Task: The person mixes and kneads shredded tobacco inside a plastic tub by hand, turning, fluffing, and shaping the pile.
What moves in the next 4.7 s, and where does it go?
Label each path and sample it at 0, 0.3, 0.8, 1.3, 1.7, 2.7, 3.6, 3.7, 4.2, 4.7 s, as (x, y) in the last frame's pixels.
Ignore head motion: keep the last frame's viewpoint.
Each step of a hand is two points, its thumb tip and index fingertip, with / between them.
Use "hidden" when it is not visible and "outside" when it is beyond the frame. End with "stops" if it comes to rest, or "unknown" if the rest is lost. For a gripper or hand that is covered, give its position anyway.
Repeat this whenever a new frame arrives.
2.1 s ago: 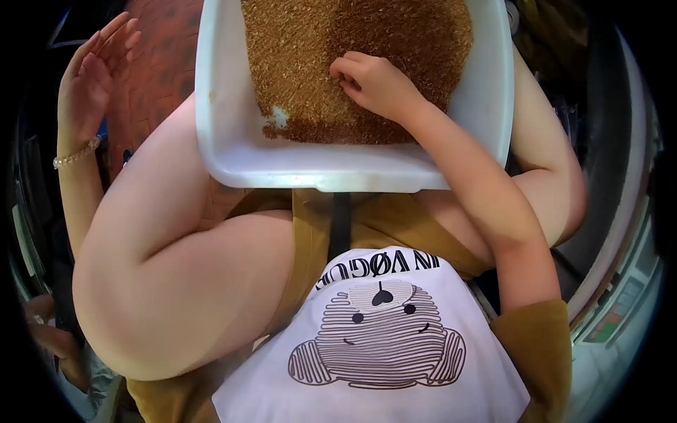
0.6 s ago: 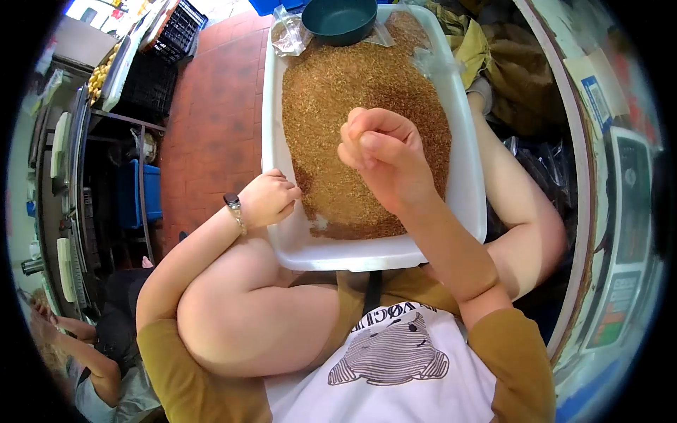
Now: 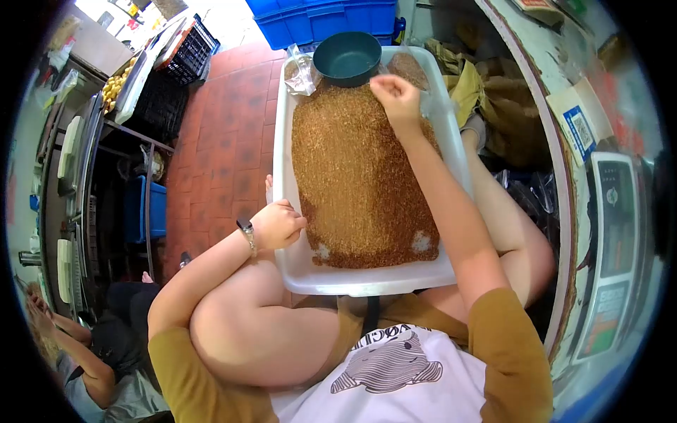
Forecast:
white plastic tub: (365, 169) (365, 169) (365, 169) (365, 169) (365, 169) (370, 201) (362, 192) (359, 193) (368, 184) (368, 184)
pile of shredded tobacco: (363, 172) (363, 172) (363, 172) (370, 213) (372, 203) (369, 189) (369, 189) (369, 189) (371, 191) (370, 183)
left hand: (297, 231)/(294, 230) (295, 232)/(292, 228) (300, 231)/(298, 227) (306, 235)/(305, 229) (310, 247)/(310, 241) (287, 173)/(284, 184) (292, 196)/(276, 195) (312, 224)/(299, 224) (329, 261)/(330, 257) (349, 248)/(357, 254)
right hand: (374, 84)/(373, 83) (393, 73)/(389, 72) (428, 203)/(432, 209) (419, 222)/(427, 230) (414, 231)/(418, 242) (464, 183)/(473, 198) (455, 173)/(473, 179) (436, 171)/(452, 174) (431, 237)/(435, 249) (389, 229)/(381, 240)

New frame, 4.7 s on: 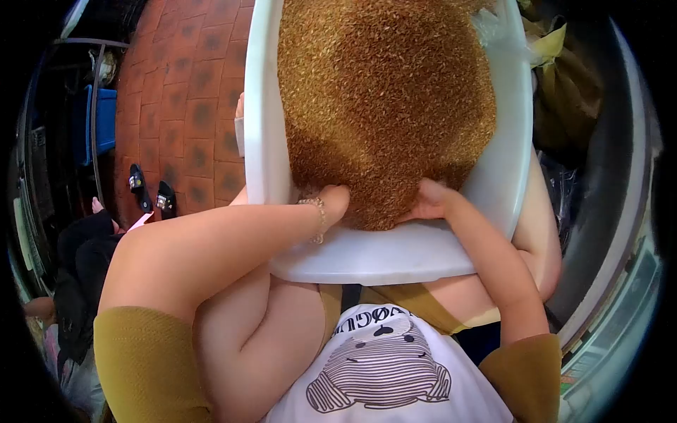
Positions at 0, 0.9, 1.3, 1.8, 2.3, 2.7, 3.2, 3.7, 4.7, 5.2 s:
pile of shredded tobacco: (384, 106) (418, 88) (416, 85) (389, 99) (381, 108) (385, 107) (386, 95) (401, 100) (394, 101) (394, 101)
left hand: (341, 190)/(347, 196) (374, 44)/(392, 51) (346, 82)/(359, 85) (324, 219)/(321, 203) (323, 212)/(316, 208) (340, 195)/(341, 202) (348, 185)/(356, 193) (368, 116)/(381, 118) (381, 191)/(398, 166) outside
right hand: (401, 178)/(384, 187) (456, 70)/(430, 60) (505, 90)/(480, 74) (452, 164)/(454, 167) (423, 194)/(422, 207) (406, 195)/(406, 202) (388, 182)/(372, 180) (424, 126)/(401, 120) (471, 140)/(469, 133) (492, 126)/(490, 123)

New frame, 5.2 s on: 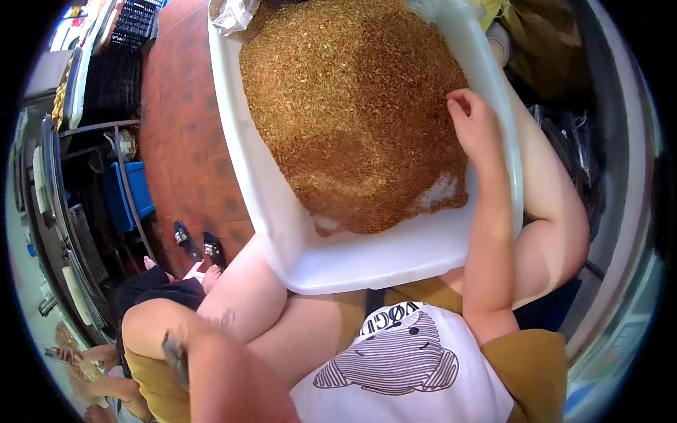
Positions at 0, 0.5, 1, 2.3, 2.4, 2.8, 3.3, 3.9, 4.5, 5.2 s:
pile of shredded tobacco: (354, 113) (354, 113) (354, 113) (360, 118) (361, 111) (365, 109) (357, 106) (362, 125) stops

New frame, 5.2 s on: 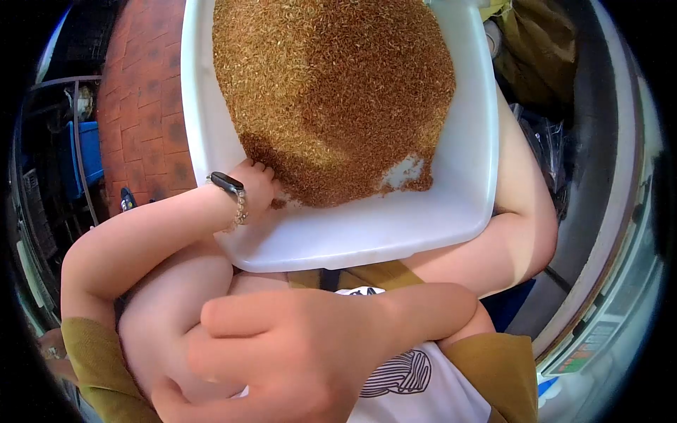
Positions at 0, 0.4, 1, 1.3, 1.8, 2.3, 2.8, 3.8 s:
left hand: (263, 204)/(265, 189) (264, 203)/(267, 187) (264, 201)/(266, 187) (266, 202)/(266, 185) (264, 199)/(267, 183) (279, 198)/(281, 183) (267, 208)/(269, 193) (264, 196)/(266, 181)
right hand: (236, 393)/(179, 353) (244, 348)/(217, 309) (246, 320)/(236, 291) (250, 299)/(245, 275) (240, 290)/(238, 275) (187, 278)/(177, 249) (248, 312)/(234, 277) (444, 380)/(434, 368)

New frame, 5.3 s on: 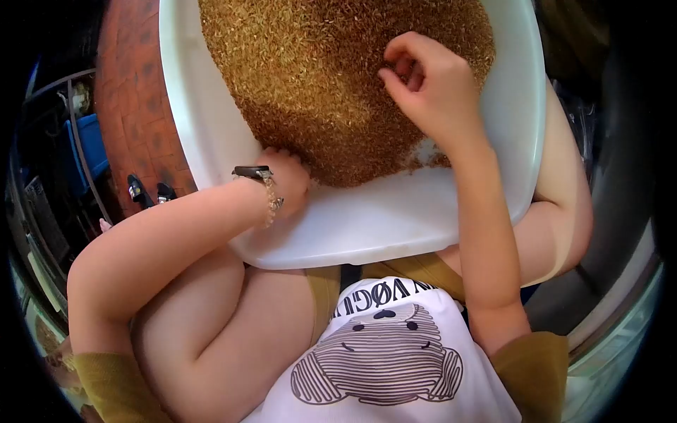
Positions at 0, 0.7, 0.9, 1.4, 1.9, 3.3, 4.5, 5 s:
pile of shredded tobacco: (344, 79) (342, 80) (341, 82) (343, 78) (339, 86) (350, 43) (356, 52) (356, 52)
left hand: (291, 190)/(287, 180) (300, 177)/(279, 168) (303, 174)/(283, 169) (295, 174)/(284, 169) (302, 147)/(305, 168) (319, 135)/(333, 146) outside (302, 203)/(295, 184)
right hand: (398, 69)/(401, 60) (437, 141)/(440, 156) (421, 147)/(424, 164) (429, 143)/(428, 158) (404, 140)/(401, 157) (361, 129)/(341, 135) outside (472, 116)/(475, 121)

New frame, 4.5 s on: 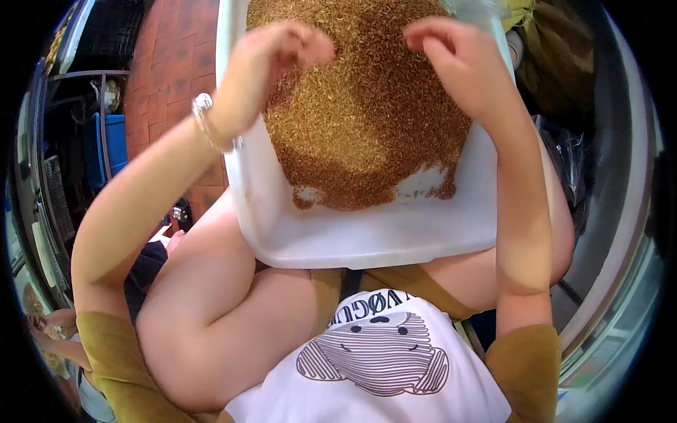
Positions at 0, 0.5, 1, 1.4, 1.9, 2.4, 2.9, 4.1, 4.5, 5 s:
pile of shredded tobacco: (358, 97) (358, 97) (361, 104) (366, 94) (364, 92) (363, 81) (365, 70) (367, 87) (363, 91) (367, 92)
left hand: (299, 48)/(328, 51) (310, 214)/(306, 200) (289, 206)/(295, 190) (329, 200)/(322, 197) (320, 171)/(306, 175) (326, 150)/(335, 164) (323, 6)/(348, 16) (329, 156)/(295, 156) (341, 158)/(320, 168) (337, 139)/(358, 119)
right hand: (428, 45)/(410, 37) (451, 148)/(456, 152) (439, 151)/(440, 156) (405, 170)/(407, 179) (404, 168)/(401, 177) (371, 144)/(347, 148) (410, 16)/(388, 9) (441, 146)/(443, 141) (399, 152)/(391, 151) (410, 122)/(388, 123)

